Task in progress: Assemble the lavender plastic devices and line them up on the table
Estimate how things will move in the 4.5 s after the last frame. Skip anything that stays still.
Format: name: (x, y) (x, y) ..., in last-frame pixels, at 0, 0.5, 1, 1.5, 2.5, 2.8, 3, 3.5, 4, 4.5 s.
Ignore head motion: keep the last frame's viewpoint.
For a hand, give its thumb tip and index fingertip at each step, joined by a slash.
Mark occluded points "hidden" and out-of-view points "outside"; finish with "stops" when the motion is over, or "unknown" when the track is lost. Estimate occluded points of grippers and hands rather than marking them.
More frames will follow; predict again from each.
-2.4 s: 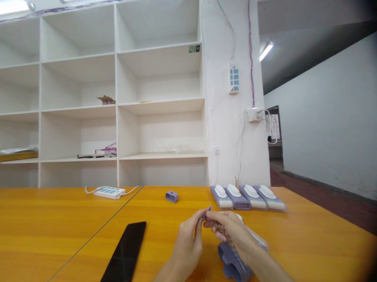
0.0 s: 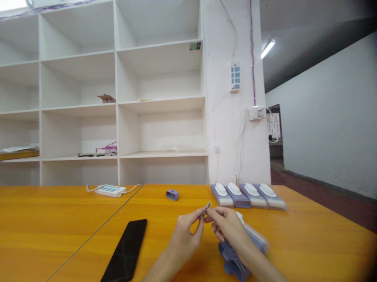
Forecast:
small lavender slotted plate: (206, 209) (200, 207) (201, 212) (201, 214) (204, 219) (204, 219) (203, 219) (204, 217) (205, 215) (196, 215)
left hand: (203, 220)/(209, 209) (203, 212)/(205, 205) (205, 214)/(206, 208) (205, 216)/(205, 210) (206, 222)/(210, 214) (206, 222)/(210, 214) (206, 222)/(209, 212) (208, 219)/(208, 209) (206, 216)/(206, 208) (194, 212)/(193, 209)
right hand: (207, 206)/(207, 219) (204, 213)/(203, 205) (208, 219)/(201, 211) (208, 218)/(202, 218) (211, 222)/(209, 223) (210, 219)/(206, 222) (211, 217)/(205, 220) (211, 217)/(207, 223) (210, 220)/(204, 218) (222, 203)/(216, 199)

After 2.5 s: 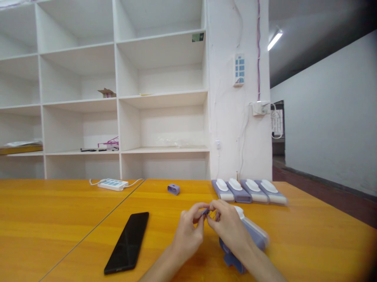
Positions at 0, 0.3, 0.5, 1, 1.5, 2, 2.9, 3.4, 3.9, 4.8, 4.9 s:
small lavender slotted plate: (206, 212) (205, 213) (205, 213) (206, 211) (207, 209) (197, 208) (208, 231) (212, 232) stops
thin metal coil spring: hidden hidden hidden hidden hidden (192, 193) (211, 208) (212, 207) (215, 206) (214, 209) (213, 209)
short lavender end cap: (174, 190) (174, 190) (174, 190) (174, 190) (174, 190) (174, 190) (174, 190) (174, 190) (174, 190) (181, 204) (180, 203)
left hand: (207, 215)/(212, 208) (207, 216)/(211, 208) (208, 216)/(211, 206) (210, 213)/(209, 203) (208, 209)/(208, 202) (195, 205)/(194, 203) (203, 232)/(210, 221) (214, 236)/(213, 228) (182, 206)/(190, 201) (180, 200)/(181, 195) (178, 199)/(179, 198)
right hand: (213, 216)/(210, 217) (212, 212)/(208, 215) (212, 211)/(207, 214) (212, 211)/(208, 216) (212, 214)/(205, 211) (224, 197)/(218, 193) (212, 229)/(214, 229) (212, 215)/(216, 221) (215, 215)/(213, 207) (216, 211)/(213, 207) (216, 211)/(212, 208)

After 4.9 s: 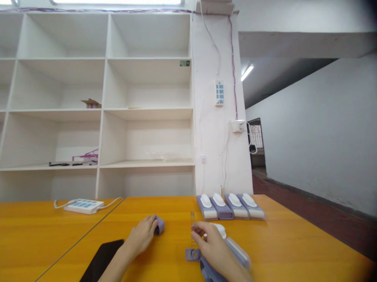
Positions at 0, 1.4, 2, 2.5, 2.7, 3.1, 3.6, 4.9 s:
small lavender slotted plate: (193, 255) (188, 264) (189, 268) (188, 270) (189, 270) (188, 269) (188, 269) (187, 272)
thin metal coil spring: (193, 230) (184, 234) (186, 238) (188, 245) (186, 243) stops
short lavender end cap: (159, 226) (176, 216) (182, 218) (181, 219) stops
left hand: (158, 221)/(159, 219) (174, 211)/(175, 209) (180, 214)/(184, 211) (181, 219)/(182, 210) (179, 219)/(183, 211) stops
right hand: (195, 233)/(192, 229) (187, 241)/(185, 244) (186, 239)/(186, 248) (186, 238)/(186, 247) (186, 238)/(187, 248) (186, 238)/(186, 248) (187, 237)/(187, 248) (184, 238)/(184, 244)

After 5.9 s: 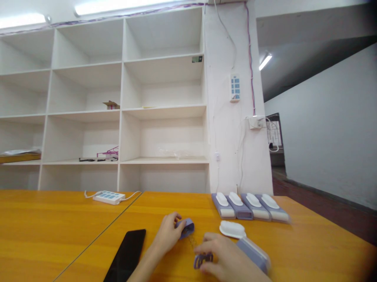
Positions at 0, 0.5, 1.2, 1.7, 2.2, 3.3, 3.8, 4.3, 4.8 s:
small lavender slotted plate: (203, 259) (198, 271) (196, 266) (198, 265) (201, 264) (212, 234) (209, 232) (207, 229) (211, 237)
short lavender end cap: (187, 229) (188, 228) (188, 228) (188, 227) (188, 225) (174, 240) (178, 278) stops
left hand: (186, 221)/(183, 222) (187, 229)/(188, 221) (189, 223)/(190, 217) (184, 242)/(202, 235) (201, 260)/(206, 263) (211, 240)/(212, 233) (208, 235)/(210, 241) (208, 230)/(207, 244) (211, 232)/(210, 241)
right hand: (204, 268)/(198, 265) (204, 274)/(196, 280) (199, 267)/(193, 268) (223, 237)/(211, 232) (212, 265)/(208, 251) (211, 234)/(206, 222) (209, 242)/(203, 223) (207, 243)/(201, 222) (207, 233)/(207, 241)

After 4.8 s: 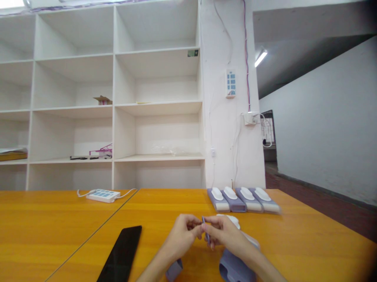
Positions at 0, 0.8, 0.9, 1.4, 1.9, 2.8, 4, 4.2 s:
small lavender slotted plate: (206, 230) (209, 216) (211, 212) (191, 215) (202, 216) (201, 210) (201, 207) (202, 206)
thin metal coil spring: hidden (199, 231) (201, 228) (198, 231) (203, 232) (202, 230) (201, 226) (202, 221)
short lavender end cap: (174, 270) (186, 255) (192, 253) (205, 240) (206, 242) (206, 252) stops
left hand: (207, 226)/(206, 234) (200, 276)/(195, 229) (209, 267)/(197, 229) (213, 251)/(202, 226) (211, 244)/(210, 230) (207, 219)/(209, 225) (205, 220)/(207, 222) (207, 224)/(206, 214)
right hand: (202, 227)/(202, 235) (208, 214)/(209, 225) (210, 211)/(209, 217) (212, 207)/(207, 203) (211, 215)/(208, 196) (209, 217)/(200, 206) (205, 212)/(200, 207) (210, 210)/(202, 204)

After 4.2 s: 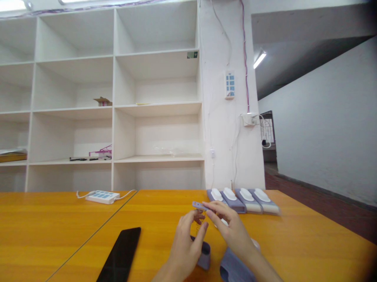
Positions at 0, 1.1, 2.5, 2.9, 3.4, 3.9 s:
small lavender slotted plate: (200, 207) (197, 206) (235, 245) (235, 244) (228, 252) (229, 248)
thin metal coil spring: (201, 222) (200, 224) (220, 246) (223, 249) (220, 257) (219, 253)
short lavender end cap: (203, 254) (203, 254) (206, 266) (211, 270) (211, 276) (207, 275)
large lavender device body: (237, 266) (237, 266) (251, 235) (249, 240) (242, 252) (244, 249)
left hand: (205, 225)/(205, 215) (195, 221)/(189, 202) (207, 250)/(211, 253) (209, 254)/(215, 258) (211, 260)/(215, 262) (208, 266)/(213, 264)
right hand: (208, 211)/(201, 205) (214, 207)/(210, 202) (249, 250)/(247, 221) (248, 259)/(243, 222) outside/(235, 230) (247, 272)/(239, 230)

